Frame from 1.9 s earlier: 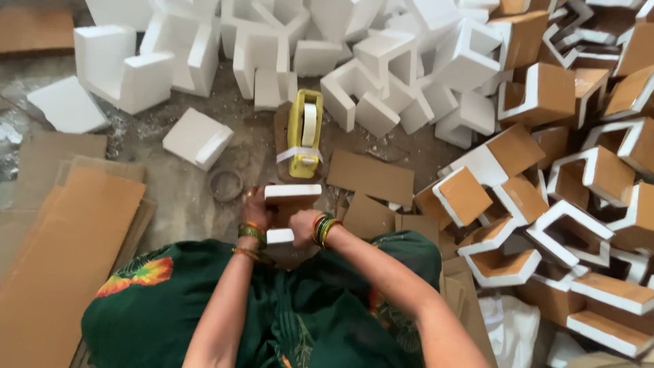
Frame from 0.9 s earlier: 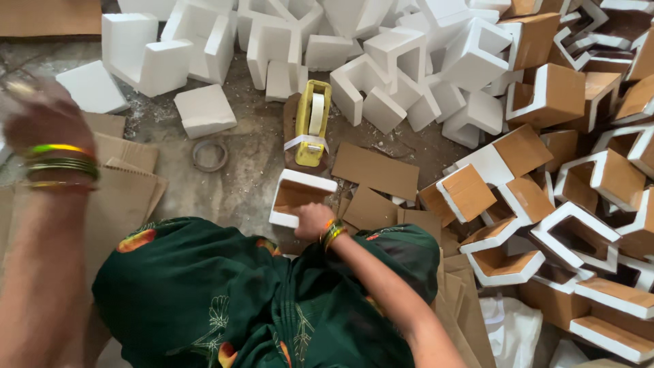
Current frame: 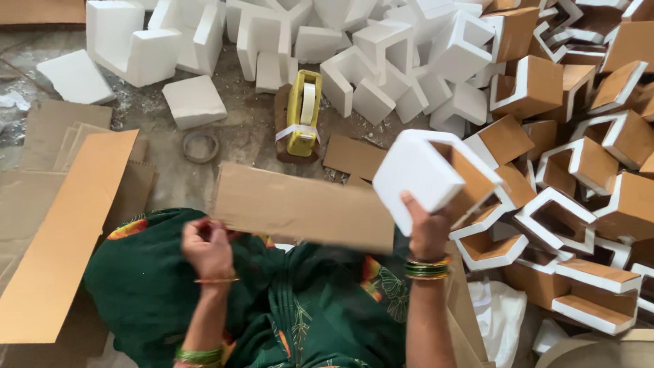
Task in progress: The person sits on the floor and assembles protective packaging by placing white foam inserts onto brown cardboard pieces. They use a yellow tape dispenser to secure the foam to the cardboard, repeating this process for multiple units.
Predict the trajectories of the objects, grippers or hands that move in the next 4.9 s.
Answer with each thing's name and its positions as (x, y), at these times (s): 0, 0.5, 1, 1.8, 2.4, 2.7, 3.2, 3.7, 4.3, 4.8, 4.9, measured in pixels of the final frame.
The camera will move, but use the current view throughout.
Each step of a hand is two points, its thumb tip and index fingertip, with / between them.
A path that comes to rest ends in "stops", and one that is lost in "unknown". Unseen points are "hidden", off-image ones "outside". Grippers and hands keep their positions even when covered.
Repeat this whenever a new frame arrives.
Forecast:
white foam U-channel with cardboard lining: (434, 182) (320, 190) (310, 190) (299, 222) (290, 186) (289, 177) (288, 186) (291, 184) (292, 189) stops
long brown cardboard strip: (305, 208) (278, 208) (330, 190) (301, 189) (286, 212) (280, 211) (288, 226) (285, 225) (283, 229) stops
left hand: (217, 220)/(213, 220) (258, 240)/(250, 241) (284, 232)/(286, 227) (285, 174)/(293, 176) (286, 158)/(282, 158) (291, 154)/(286, 154) (290, 158)/(283, 157) (288, 167)/(297, 156) (289, 172)/(294, 160) (300, 183)/(294, 161) (297, 183)/(292, 159)
right hand: (406, 194)/(414, 185) (298, 205)/(305, 195) (272, 212)/(292, 205) (306, 256)/(300, 244) (282, 218)/(289, 206) (283, 192)/(294, 176) (304, 172)/(311, 158) (312, 159)/(317, 145) (303, 194)/(302, 192) (303, 188)/(301, 187) (301, 190)/(299, 187)

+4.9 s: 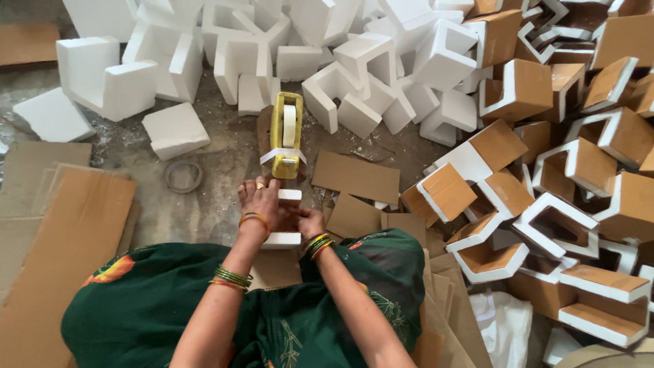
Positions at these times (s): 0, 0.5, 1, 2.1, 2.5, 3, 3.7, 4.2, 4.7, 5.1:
white foam U-channel with cardboard lining: (280, 217) (279, 220) (279, 223) (282, 220) (281, 221) (280, 223) (283, 226) (287, 228) (287, 229) (287, 221)
left hand: (282, 210)/(274, 185) (283, 209)/(275, 187) (275, 204)/(275, 183) (263, 201)/(269, 187) (262, 204)/(268, 186) (269, 205)/(269, 186) (274, 208)/(272, 190) (275, 214)/(275, 191) (273, 221)/(271, 201) (264, 207)/(261, 208)
right hand: (290, 213)/(288, 210) (288, 179)/(288, 183) (298, 207)/(294, 191) (289, 149)/(292, 152) (276, 215)/(278, 213) (275, 214)/(276, 210) (283, 172)/(284, 179) (276, 195)/(285, 196) (272, 217)/(276, 205) (294, 205)/(306, 193)

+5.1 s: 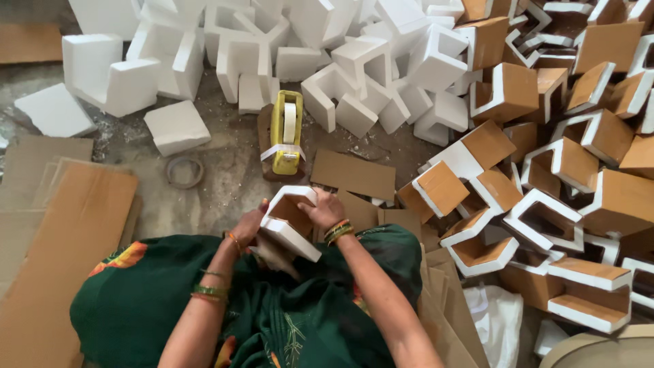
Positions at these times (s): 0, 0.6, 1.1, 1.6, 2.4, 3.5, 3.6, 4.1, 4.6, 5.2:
white foam U-channel with cardboard lining: (291, 221) (285, 230) (283, 227) (276, 223) (279, 223) (281, 224) (282, 222) (281, 230) stops
long brown cardboard strip: (278, 250) (297, 248) (279, 258) (275, 257) (276, 256) (276, 257) (278, 255) (278, 263) (284, 246) (281, 246)
left hand: (268, 208)/(265, 210) (272, 219)/(268, 198) (280, 221)/(265, 179) (270, 198)/(269, 187) (280, 211)/(287, 195) (285, 216)/(281, 193) (285, 216)/(280, 193) (289, 217)/(277, 201) (288, 222)/(280, 201) (276, 216)/(278, 197)
right hand: (297, 205)/(309, 193) (315, 213)/(328, 197) (291, 220)/(292, 211) (284, 216)/(284, 207) (284, 159)/(286, 158) (288, 221)/(288, 217) (295, 217)/(298, 212) (287, 175)/(287, 179) (285, 210)/(283, 209) (289, 226)/(288, 215)

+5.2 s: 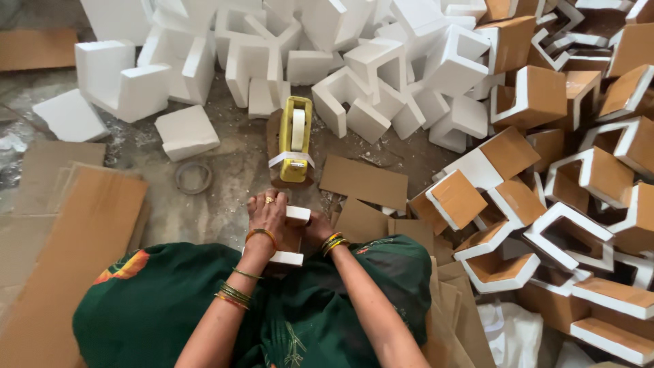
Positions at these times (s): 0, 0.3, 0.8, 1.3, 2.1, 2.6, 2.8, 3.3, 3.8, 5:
long brown cardboard strip: (284, 247) (285, 262) (290, 265) (290, 263) (292, 263) (295, 246) (297, 247) (295, 248) (297, 264) (296, 248)
right hand: (293, 227)/(293, 215) (306, 219)/(302, 212) (321, 168)/(318, 165) (286, 229)/(288, 224) (297, 185)/(300, 182) (298, 174)/(297, 177) (298, 173)/(297, 175) (301, 186)/(303, 188) (310, 203)/(313, 203) (298, 181)/(295, 179)

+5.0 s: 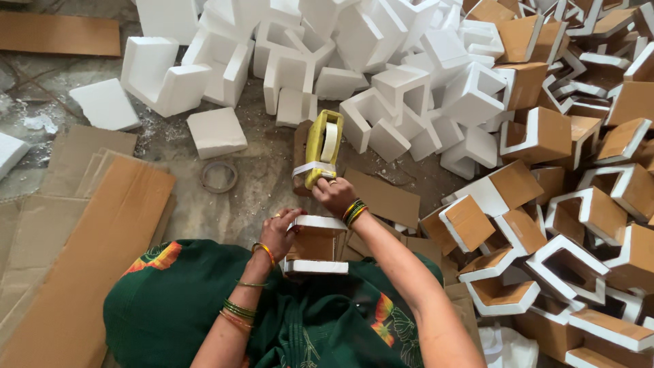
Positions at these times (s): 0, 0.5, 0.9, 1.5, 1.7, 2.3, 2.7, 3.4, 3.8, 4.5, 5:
white foam U-channel with cardboard lining: (316, 244) (314, 241) (315, 241) (318, 241) (317, 240) (316, 243) (311, 244) (313, 238) (307, 242) (313, 241) (297, 233)
long brown cardboard strip: (314, 256) (308, 272) (301, 273) (308, 271) (308, 271) (307, 272) (298, 276) (303, 270) (297, 273) (311, 256) (271, 227)
left hand: (298, 227)/(304, 212) (297, 224)/(303, 210) (299, 221)/(303, 205) (300, 222)/(305, 207) (300, 222)/(304, 206) (299, 223)/(306, 208) (297, 224)/(304, 210) (300, 225)/(299, 207) (299, 226)/(292, 206) (295, 235)/(283, 216) (279, 242)/(258, 236)
right hand: (319, 192)/(317, 189) (332, 205)/(328, 200) (311, 248)/(312, 243) (335, 195)/(346, 186) (317, 193)/(325, 190) (328, 208)/(332, 198) (300, 242)/(307, 236) (323, 199)/(325, 202) (298, 213)/(309, 211) (339, 213)/(329, 219) (322, 161)/(322, 168)

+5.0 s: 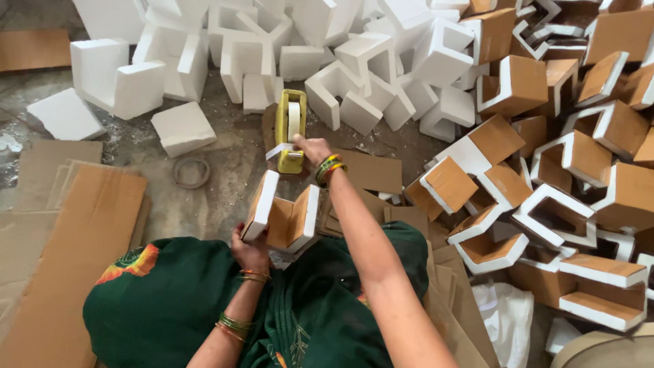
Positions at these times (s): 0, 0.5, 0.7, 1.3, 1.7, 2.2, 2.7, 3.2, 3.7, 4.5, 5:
white foam U-channel with cardboard lining: (282, 215) (280, 199) (280, 191) (292, 190) (301, 197) (295, 212) (311, 256) (314, 255) (394, 169) (544, 8) (544, 8)
long brown cardboard strip: (255, 213) (253, 196) (277, 201) (290, 198) (270, 194) (266, 209) (298, 261) (300, 254) (389, 167) (555, 3) (555, 3)
short brown cardboard rectangle: (368, 172) (368, 172) (368, 172) (368, 172) (368, 172) (368, 172) (368, 172) (368, 172) (368, 172) (333, 186) (268, 191)
left hand: (265, 226)/(244, 223) (268, 221)/(253, 217) (269, 214)/(263, 215) (278, 211)/(275, 210) (282, 218)/(273, 210) (277, 236)/(268, 228) (286, 247)/(281, 228) (288, 245)/(284, 225) (289, 238)/(272, 217) (274, 237)/(269, 202) (219, 216)/(219, 207)
right hand: (297, 139)/(299, 146) (282, 243)/(281, 241) (284, 245)/(282, 243) (315, 208)/(307, 199) (331, 172)/(313, 172) (288, 172)/(285, 174) (312, 211)/(301, 209) (343, 221)/(332, 217) (538, 132)/(511, 121) (387, 154)/(386, 150) (327, 107)/(329, 97)

